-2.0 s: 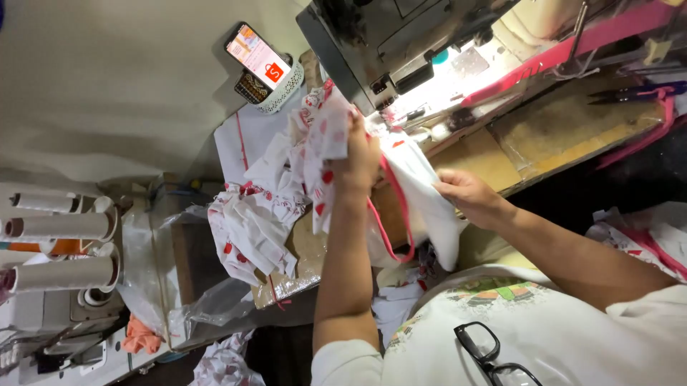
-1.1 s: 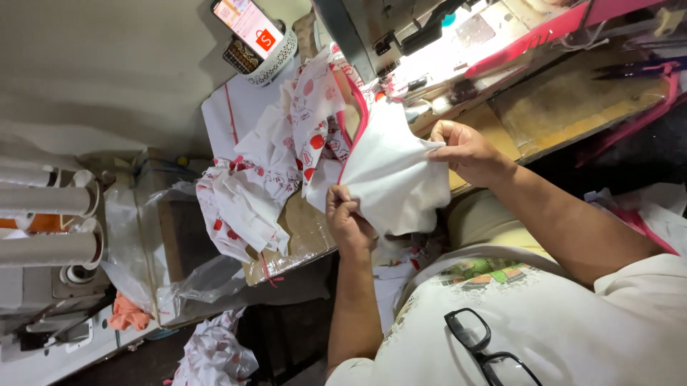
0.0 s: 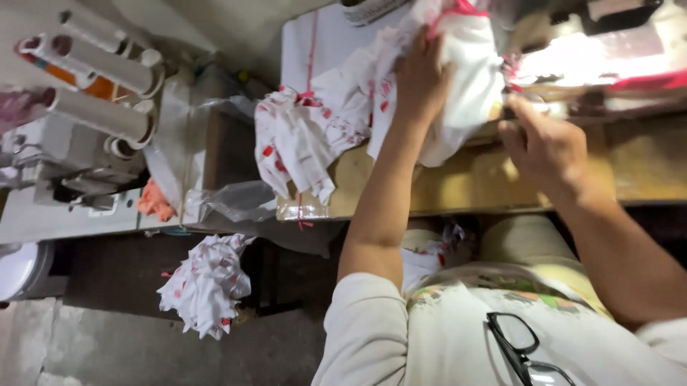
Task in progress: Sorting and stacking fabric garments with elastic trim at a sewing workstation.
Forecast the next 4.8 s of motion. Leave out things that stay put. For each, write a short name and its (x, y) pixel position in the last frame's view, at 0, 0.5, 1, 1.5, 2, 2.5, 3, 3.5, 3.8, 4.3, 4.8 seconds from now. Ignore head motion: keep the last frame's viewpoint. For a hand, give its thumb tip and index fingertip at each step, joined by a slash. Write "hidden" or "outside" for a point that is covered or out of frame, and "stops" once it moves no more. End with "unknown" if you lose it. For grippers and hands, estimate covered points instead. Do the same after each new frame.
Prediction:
white garment with red print and pink trim: (459, 86) (441, 76) stops
white garment with red print and pink trim: (303, 148) (309, 152) (376, 163) (391, 169) (407, 156) (400, 162) (425, 168) (429, 158) (433, 156) (385, 169) (465, 157)
left hand: (452, 64)/(441, 35) (298, 161)/(294, 154) (400, 200)/(404, 183) (375, 164)/(373, 161) (304, 168)/(302, 154) (336, 161)/(333, 144) (311, 168)/(320, 151) (337, 151)/(347, 137) (327, 144)/(341, 128) (341, 152)/(364, 126) (468, 92)/(479, 89)
right hand: (504, 127)/(511, 99) (388, 147)/(380, 114) (396, 141)/(405, 144) (391, 178)/(404, 168) (510, 161)/(508, 164) (489, 160)/(486, 149) (527, 162)/(527, 161) (532, 145)/(533, 145) (519, 182)/(528, 167) (421, 182)/(426, 175) (498, 183)/(497, 189)

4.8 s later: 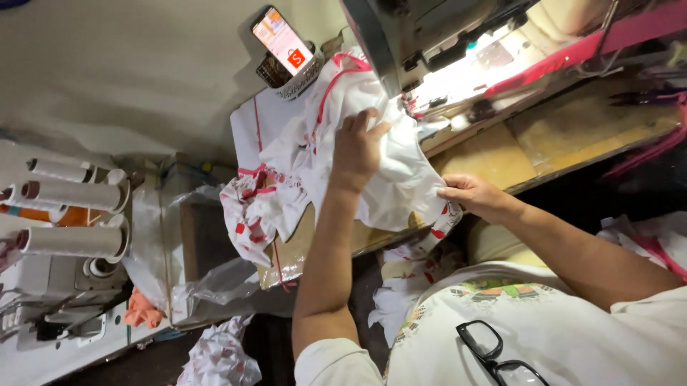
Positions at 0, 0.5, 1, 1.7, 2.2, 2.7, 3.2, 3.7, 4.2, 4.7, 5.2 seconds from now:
white garment with red print and pink trim: (399, 182) (417, 187) (402, 153) (414, 150) (429, 160) (401, 159) (372, 127) (344, 105) (359, 140) (415, 184) (351, 197)
left hand: (380, 131)/(389, 127) (424, 131)/(418, 112) (361, 175)/(357, 161) (426, 214)/(435, 210) (422, 216)/(435, 208) (382, 140)/(379, 134) (410, 142)/(397, 121) (364, 96)/(364, 99) (371, 161)/(367, 157) (406, 281)/(415, 276) (324, 243)/(333, 219)
right hand: (433, 195)/(434, 201) (468, 179)/(467, 186) (448, 180)/(453, 191) (463, 196)/(464, 186) (437, 150)/(438, 157) (442, 157)/(441, 169) (433, 151)/(431, 134) (427, 143)/(417, 129) (372, 193)/(368, 193) (526, 150)/(528, 155) (381, 215)/(381, 209)

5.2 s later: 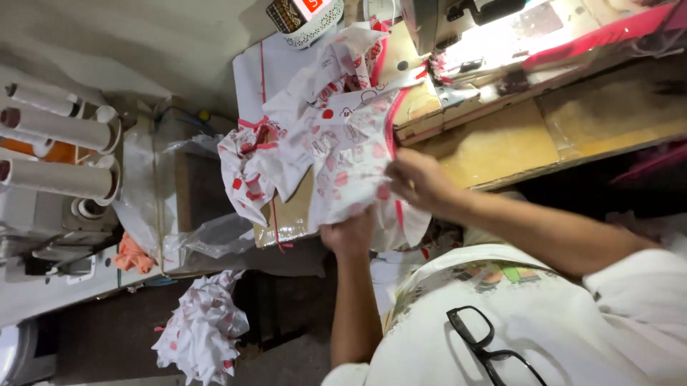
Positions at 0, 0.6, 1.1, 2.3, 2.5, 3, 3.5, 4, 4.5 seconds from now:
white garment with red print and pink trim: (360, 161) (401, 152) (437, 144) (411, 132) (416, 133) (422, 134) (384, 95) (362, 110) (362, 110)
white garment with red print and pink trim: (288, 139) (288, 139) (288, 139) (288, 139) (288, 139) (288, 139) (288, 139) (290, 131) (217, 64)
left hand: (326, 205)/(338, 182) (385, 130)/(386, 125) (418, 120)/(426, 125) (455, 193)/(457, 168) (411, 198)/(409, 186) (429, 201)/(436, 186) (401, 100)/(403, 89) (284, 142)/(266, 127) (165, 70)/(163, 59)
right hand: (389, 183)/(389, 176) (447, 176)/(439, 173) (501, 139)/(499, 144) (450, 142)/(449, 133) (457, 155)/(450, 145) (482, 160)/(481, 144) (457, 108)/(452, 106) (404, 205)/(397, 198) (358, 177)/(342, 148)

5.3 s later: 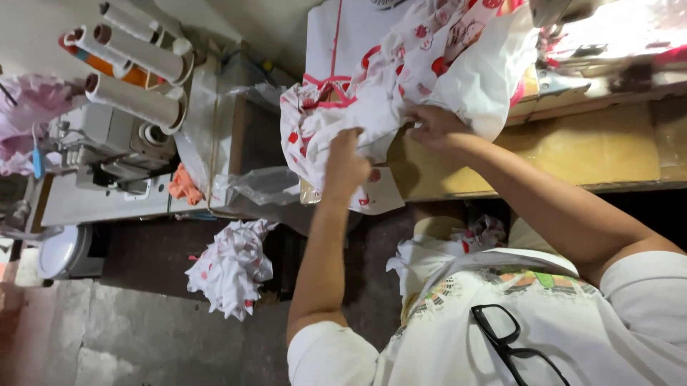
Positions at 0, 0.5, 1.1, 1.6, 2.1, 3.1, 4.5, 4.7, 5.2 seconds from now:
white garment with red print and pink trim: (467, 64) (467, 64) (467, 64) (467, 64) (445, 65) (460, 36) stops
white garment with red print and pink trim: (365, 145) (346, 147) (434, 170) (472, 176) (460, 177) (398, 191) (459, 160) (471, 157) (500, 155)
left hand: (369, 161)/(361, 134) (324, 117)/(321, 98) (272, 144)/(266, 118) (382, 158)/(375, 133) (385, 149)/(388, 147) (367, 130)/(369, 127) (534, 113)/(534, 82) (551, 105)/(553, 76) (538, 92)/(550, 69)
right hand: (409, 134)/(406, 113) (390, 204)/(391, 188) (649, 147)/(642, 130) (513, 142)/(504, 139) (420, 148)/(428, 136) (425, 195)/(431, 193) (560, 180)/(557, 187) (580, 174)/(577, 183) (588, 158)/(587, 166)

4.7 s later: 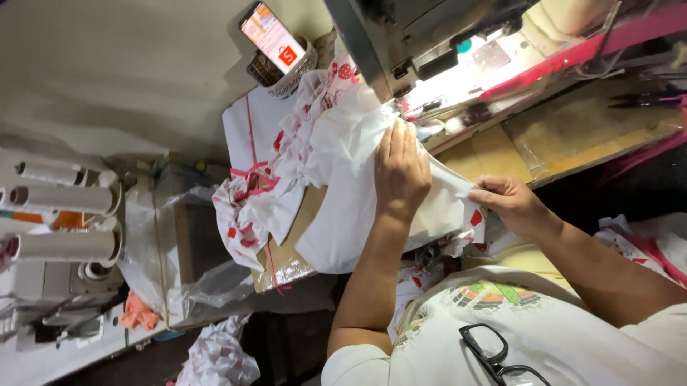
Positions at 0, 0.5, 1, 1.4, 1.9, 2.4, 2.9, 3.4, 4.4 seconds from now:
white garment with red print and pink trim: (381, 204) (404, 195) (405, 175) (392, 149) (397, 153) (416, 160) (394, 173) (370, 139) (341, 107)
left hand: (418, 149)/(411, 127) (405, 141)/(405, 124) (386, 204)/(375, 189) (366, 123)/(344, 102) (413, 224)/(418, 224) (412, 223)/(435, 215) (372, 181)/(377, 176) (395, 143)/(385, 129) (349, 120)/(351, 114)
right hand: (467, 194)/(467, 202) (469, 178)/(471, 185) (461, 189)/(464, 198) (441, 192)/(454, 206) (449, 193)/(446, 185) (510, 128)/(499, 120) (443, 169)/(443, 180) (440, 168)/(435, 170) (427, 162)/(416, 141)

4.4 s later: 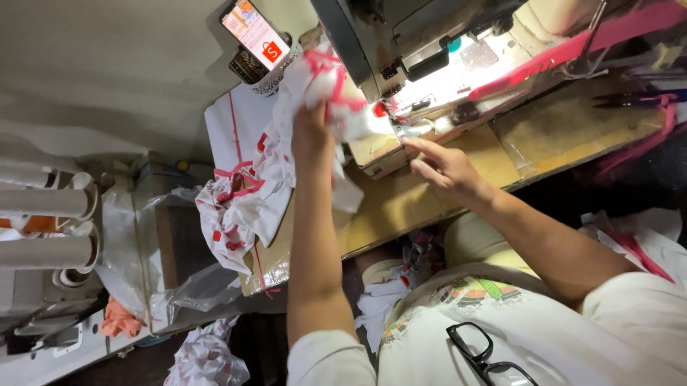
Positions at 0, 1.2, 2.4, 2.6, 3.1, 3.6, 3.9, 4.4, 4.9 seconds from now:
white garment with red print and pink trim: (327, 107) (323, 168) (375, 166) (372, 164) (369, 157) (367, 160) (360, 162) (363, 169) (359, 160)
left hand: (336, 121)/(338, 114) (313, 229)/(319, 221) (385, 134)/(383, 115) (414, 186)/(418, 187) (399, 173)/(393, 150) (350, 110)/(348, 100) (419, 204)/(418, 189) (386, 221)/(381, 219) (370, 190)/(380, 187)
right hand: (415, 163)/(404, 142) (362, 234)/(359, 218) (449, 158)/(447, 161) (443, 182)/(446, 187) (452, 182)/(460, 188) (419, 181)/(430, 188) (407, 173)/(409, 167) (428, 179)/(424, 158) (432, 168)/(424, 151)

